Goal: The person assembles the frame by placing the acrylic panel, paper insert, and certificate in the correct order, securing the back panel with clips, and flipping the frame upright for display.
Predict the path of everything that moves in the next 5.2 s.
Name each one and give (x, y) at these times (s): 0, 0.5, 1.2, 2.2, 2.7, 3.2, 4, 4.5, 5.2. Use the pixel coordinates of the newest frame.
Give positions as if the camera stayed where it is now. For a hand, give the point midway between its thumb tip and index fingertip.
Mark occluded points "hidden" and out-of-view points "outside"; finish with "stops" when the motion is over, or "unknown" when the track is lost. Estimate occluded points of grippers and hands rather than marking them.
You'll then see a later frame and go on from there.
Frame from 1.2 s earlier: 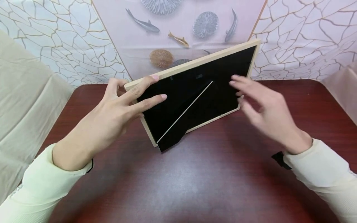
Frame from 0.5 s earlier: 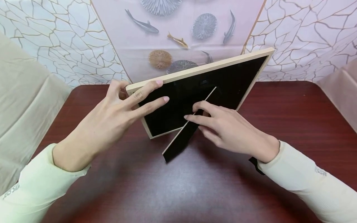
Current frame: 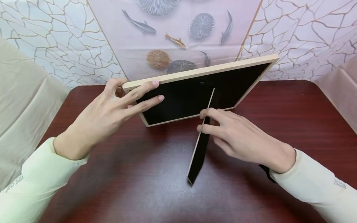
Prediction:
wooden certificate frame with black stand: (198, 94) (201, 97) (204, 95) (201, 102) (197, 106) (197, 111) (198, 115) stops
left hand: (146, 97) (144, 98) (153, 103) (150, 78) (164, 62) (184, 56) (170, 91) unknown
right hand: (209, 131) (210, 140) (281, 84) (271, 122) (252, 164) (214, 191) (231, 97) (203, 59) (230, 65)

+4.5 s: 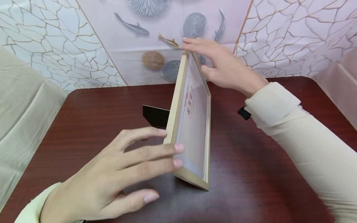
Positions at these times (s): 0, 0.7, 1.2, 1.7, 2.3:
wooden certificate frame with black stand: (191, 115) (189, 117) (192, 110) (196, 104) hidden
right hand: (196, 59) (224, 64) (247, 85) (257, 89) unknown

